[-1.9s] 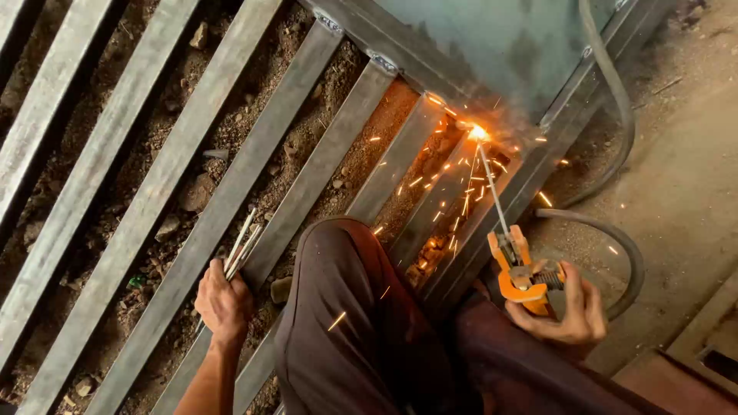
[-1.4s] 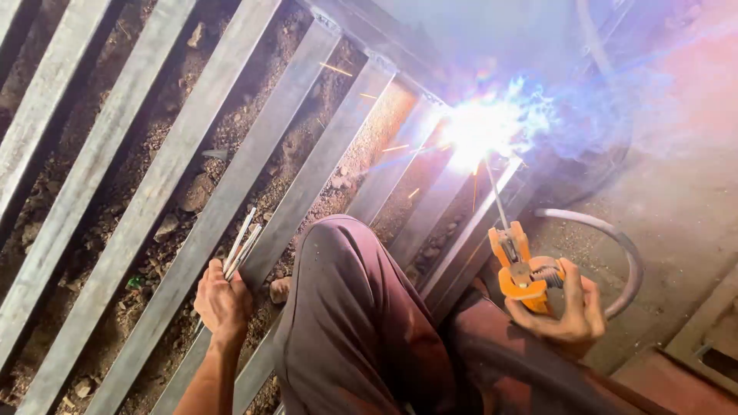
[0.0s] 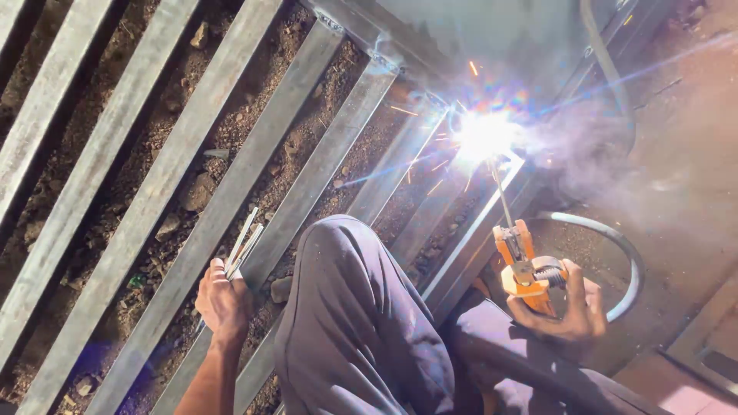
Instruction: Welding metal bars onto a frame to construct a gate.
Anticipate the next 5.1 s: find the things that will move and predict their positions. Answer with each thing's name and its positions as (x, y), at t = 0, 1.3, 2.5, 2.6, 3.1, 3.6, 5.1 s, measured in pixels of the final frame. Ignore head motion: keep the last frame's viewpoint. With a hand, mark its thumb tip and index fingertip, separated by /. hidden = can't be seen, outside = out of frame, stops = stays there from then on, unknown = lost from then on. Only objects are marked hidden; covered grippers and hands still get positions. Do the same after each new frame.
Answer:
right hand: (515, 287)/(569, 260) (515, 284)/(521, 274) (513, 289)/(564, 261) (513, 290)/(565, 260) (525, 279)/(514, 283) (518, 284)/(528, 274) (518, 283)/(533, 271)

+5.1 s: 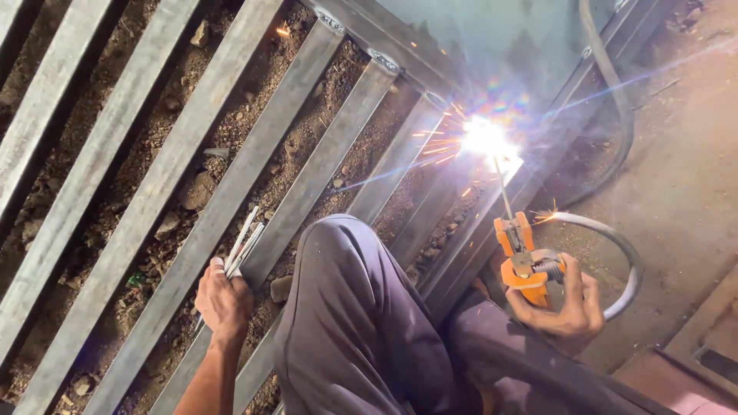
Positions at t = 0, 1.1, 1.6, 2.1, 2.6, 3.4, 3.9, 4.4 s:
orange electrode holder with welding rod: (522, 266) (526, 265) (527, 263) (527, 264) (531, 267) (532, 256) (537, 260) (534, 255)
right hand: (518, 281)/(533, 269) (517, 278)/(550, 256) (524, 274)/(514, 274) (513, 275)/(532, 263) (514, 284)/(531, 269) (522, 275)/(572, 245) (517, 276)/(559, 255) (521, 274)/(568, 245)

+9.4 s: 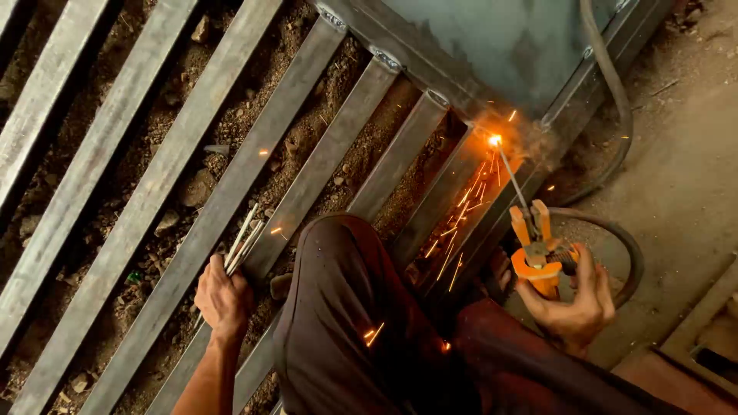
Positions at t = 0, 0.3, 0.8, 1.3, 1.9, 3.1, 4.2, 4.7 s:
orange electrode holder with welding rod: (535, 256) (531, 248) (532, 248) (528, 249) (532, 256) (569, 299) (562, 248) (561, 247)
bunch of spare welding rods: (240, 246) (238, 245) (239, 243) (237, 246) (238, 245) (194, 225) (211, 230) (210, 232)
left hand: (234, 265)/(226, 264) (232, 267)/(224, 262) (232, 266)/(225, 263) (229, 269)/(222, 266) (231, 265)/(220, 257) (198, 240)/(195, 248) (212, 248)/(197, 244) (211, 251)/(199, 251)
right hand: (523, 270)/(573, 241) (522, 267)/(572, 239) (520, 268)/(561, 245) (518, 266)/(569, 237) (519, 271)/(570, 244) (543, 305)/(601, 303) (541, 259)/(595, 250) (541, 259)/(590, 246)

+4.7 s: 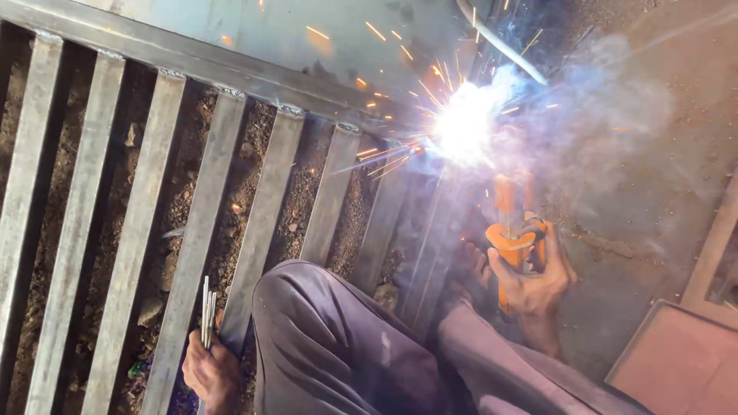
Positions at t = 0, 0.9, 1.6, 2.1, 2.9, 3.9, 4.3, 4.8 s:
left hand: (211, 334)/(203, 336) (211, 335)/(201, 337) (210, 343)/(199, 342) (212, 345)/(200, 343) (213, 345)/(205, 346) (213, 345)/(215, 353) stops
right hand: (493, 250)/(541, 219) (494, 252)/(533, 216) (490, 253)/(529, 216) (491, 256)/(530, 217) (490, 256)/(529, 220) (491, 255)/(534, 219) (487, 254)/(527, 214) (491, 257)/(535, 221)

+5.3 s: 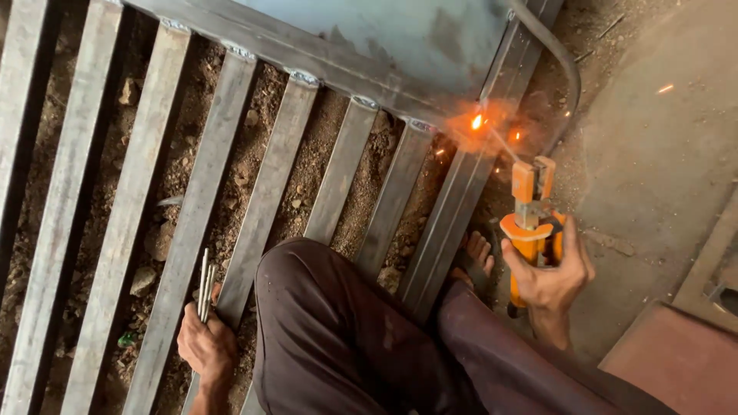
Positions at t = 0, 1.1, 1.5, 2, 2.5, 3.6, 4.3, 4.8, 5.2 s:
orange electrode holder with welding rod: (527, 221) (528, 224) (519, 219) (516, 223) (519, 223) (512, 218) stops
right hand: (508, 242)/(562, 212) (507, 242)/(556, 211) (502, 239)/(555, 208) (500, 242)/(549, 213) (501, 242)/(557, 213) (495, 239)/(539, 204) (496, 240)/(534, 208) (494, 240)/(545, 209) (491, 239)/(535, 209)

